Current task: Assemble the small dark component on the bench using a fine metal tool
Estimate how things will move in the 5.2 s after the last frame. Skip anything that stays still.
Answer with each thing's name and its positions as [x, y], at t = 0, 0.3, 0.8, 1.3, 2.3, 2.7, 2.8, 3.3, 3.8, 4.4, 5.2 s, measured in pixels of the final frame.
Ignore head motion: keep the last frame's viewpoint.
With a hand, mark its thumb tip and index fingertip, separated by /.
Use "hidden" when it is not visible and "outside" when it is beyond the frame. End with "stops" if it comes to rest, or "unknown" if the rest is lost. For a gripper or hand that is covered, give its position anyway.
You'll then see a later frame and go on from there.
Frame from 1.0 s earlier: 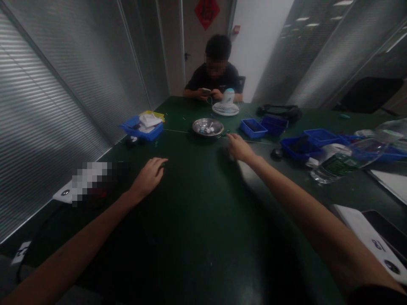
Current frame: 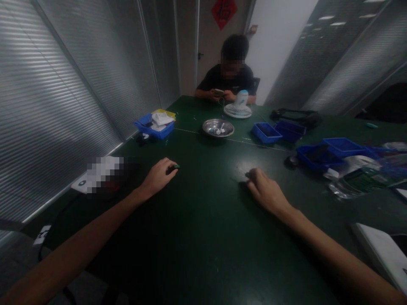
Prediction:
small dark-handled screwdriver: [248, 175] [242, 206] [226, 204] [229, 214] [230, 207] [227, 214] [229, 210] [229, 208] [235, 204] stops
small dark component: [172, 169] [192, 185] [199, 189] [206, 206] [207, 206] [206, 206] [206, 205] [205, 204] [208, 208] hidden hidden
left hand: [177, 171]/[179, 169] [197, 187]/[202, 183] [203, 195]/[209, 191] [209, 212]/[214, 210] [209, 211]/[219, 198] [207, 211]/[219, 197] [207, 211]/[219, 196] [206, 211]/[218, 193] [206, 213]/[221, 203] [171, 158]/[177, 154] [169, 146]/[173, 142]
right hand: [249, 182]/[249, 177] [244, 213]/[240, 206] [227, 212]/[223, 205] [228, 221]/[222, 213] [230, 214]/[225, 208] [228, 220]/[223, 214] [229, 216]/[224, 210] [228, 215]/[223, 208] [234, 211]/[230, 204] stops

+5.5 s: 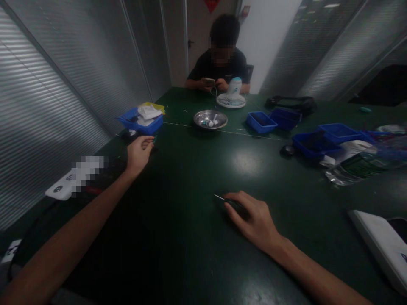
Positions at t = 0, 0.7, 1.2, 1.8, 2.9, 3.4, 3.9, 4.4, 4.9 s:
small dark-handled screwdriver: [228, 201] [227, 201] [227, 202] [227, 202] [229, 204] [234, 210] [228, 221] [226, 225] [224, 226]
small dark component: [153, 148] [153, 148] [153, 148] [153, 148] [156, 159] [202, 200] [206, 212] [205, 217] [207, 223]
left hand: [151, 143]/[154, 139] [152, 146]/[151, 145] [153, 148]/[152, 146] [153, 150]/[152, 149] [164, 160]/[168, 158] [204, 205]/[211, 200] [207, 216]/[216, 212] [208, 223]/[216, 219] [209, 228]/[218, 218]
right hand: [229, 207]/[224, 199] [229, 207]/[224, 199] [229, 208]/[224, 199] [229, 208]/[223, 200] [230, 211]/[225, 201] [235, 218]/[229, 209] [232, 227]/[224, 219] [229, 232]/[221, 223] [227, 233]/[218, 221]

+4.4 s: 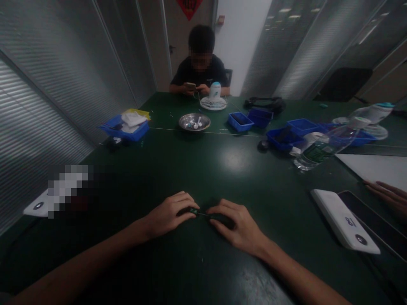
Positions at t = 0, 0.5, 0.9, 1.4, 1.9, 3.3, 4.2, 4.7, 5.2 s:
small dark-handled screwdriver: [211, 216] [209, 216] [212, 219] [218, 212] [222, 207] [222, 210] [221, 210] [220, 212] [219, 219]
small dark component: [191, 211] [194, 215] [193, 216] [194, 218] [167, 172] [140, 154] [140, 154] [141, 159] [197, 212]
left hand: [195, 217]/[202, 212] [197, 221]/[205, 211] [197, 222]/[206, 204] [197, 222]/[199, 214] [170, 177]/[172, 170] [138, 150]/[139, 149] [142, 152]/[143, 152] [150, 159]/[151, 158] [203, 220]/[206, 214]
right hand: [214, 221]/[207, 215] [211, 222]/[204, 214] [216, 226]/[208, 217] [220, 217]/[214, 210] [223, 213]/[218, 205] [223, 215]/[217, 206] [222, 215]/[216, 206] [221, 218]/[215, 208] [222, 227]/[217, 220]

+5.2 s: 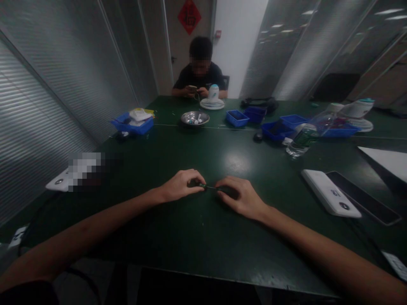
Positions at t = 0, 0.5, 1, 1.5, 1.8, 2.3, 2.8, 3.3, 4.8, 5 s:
small dark-handled screwdriver: [218, 188] [216, 189] [224, 176] [224, 178] [224, 178] [223, 178] [223, 179] [223, 179] [219, 182] [219, 186]
small dark component: [198, 185] [203, 188] [205, 188] [157, 145] [147, 142] [149, 143] [149, 143] [149, 144] [201, 183] [201, 183]
left hand: [204, 191]/[206, 186] [204, 194]/[209, 187] [206, 195]/[212, 192] [161, 150]/[163, 146] [144, 146]/[147, 140] [143, 143]/[144, 142] [148, 142]/[149, 141] [149, 146]/[151, 142] [202, 187]/[210, 171] [201, 188]/[209, 175]
right hand: [221, 194]/[216, 189] [218, 195]/[212, 190] [225, 179]/[221, 176] [225, 181]/[220, 177] [225, 181]/[220, 177] [224, 182]/[219, 177] [224, 182]/[219, 178] [224, 182]/[219, 177] [220, 186]/[217, 181] [219, 191]/[215, 186]

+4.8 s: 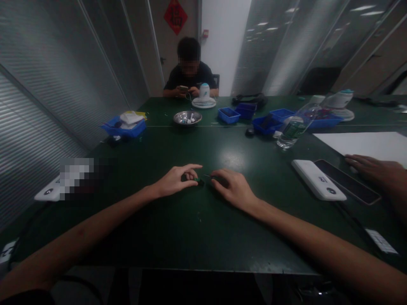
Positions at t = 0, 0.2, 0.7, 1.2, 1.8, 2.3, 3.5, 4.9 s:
small dark component: [195, 180] [196, 181] [196, 180] [163, 153] [148, 148] stops
left hand: [196, 184]/[204, 168] [196, 185]/[203, 172] [197, 187]/[203, 174] [165, 156]/[166, 153] [144, 153]/[142, 153] [144, 147]/[143, 146] [149, 148]/[148, 145] [149, 151]/[153, 147]

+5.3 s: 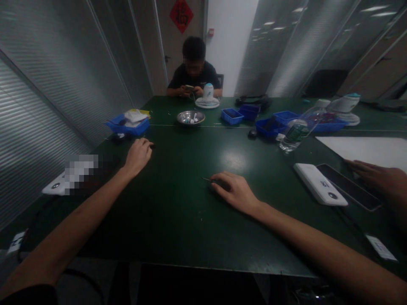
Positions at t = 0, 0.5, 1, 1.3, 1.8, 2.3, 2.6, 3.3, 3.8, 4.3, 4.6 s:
small dark-handled screwdriver: [214, 180] [215, 181] [215, 181] [215, 183] [214, 187] [214, 190] [213, 191] [212, 186] [216, 181] stops
small dark component: [151, 147] [151, 147] [151, 147] [151, 148] [193, 181] [196, 188] [197, 189] [198, 188] [196, 187] [189, 173] [157, 150]
left hand: [151, 148]/[155, 146] [150, 148]/[155, 146] [150, 148]/[151, 139] [156, 150]/[156, 147] [196, 187]/[197, 183] [199, 194]/[201, 190] [200, 196]/[203, 192] [199, 196]/[208, 179] [199, 195]/[200, 187] [190, 178]/[193, 172] [161, 154]/[160, 150]
right hand: [215, 185]/[211, 180] [216, 186]/[211, 180] [215, 187]/[211, 181] [215, 188]/[212, 182] [216, 193]/[211, 187] [216, 196]/[211, 191] [215, 197]/[209, 191] [213, 191]/[208, 185] [216, 186]/[214, 181] stops

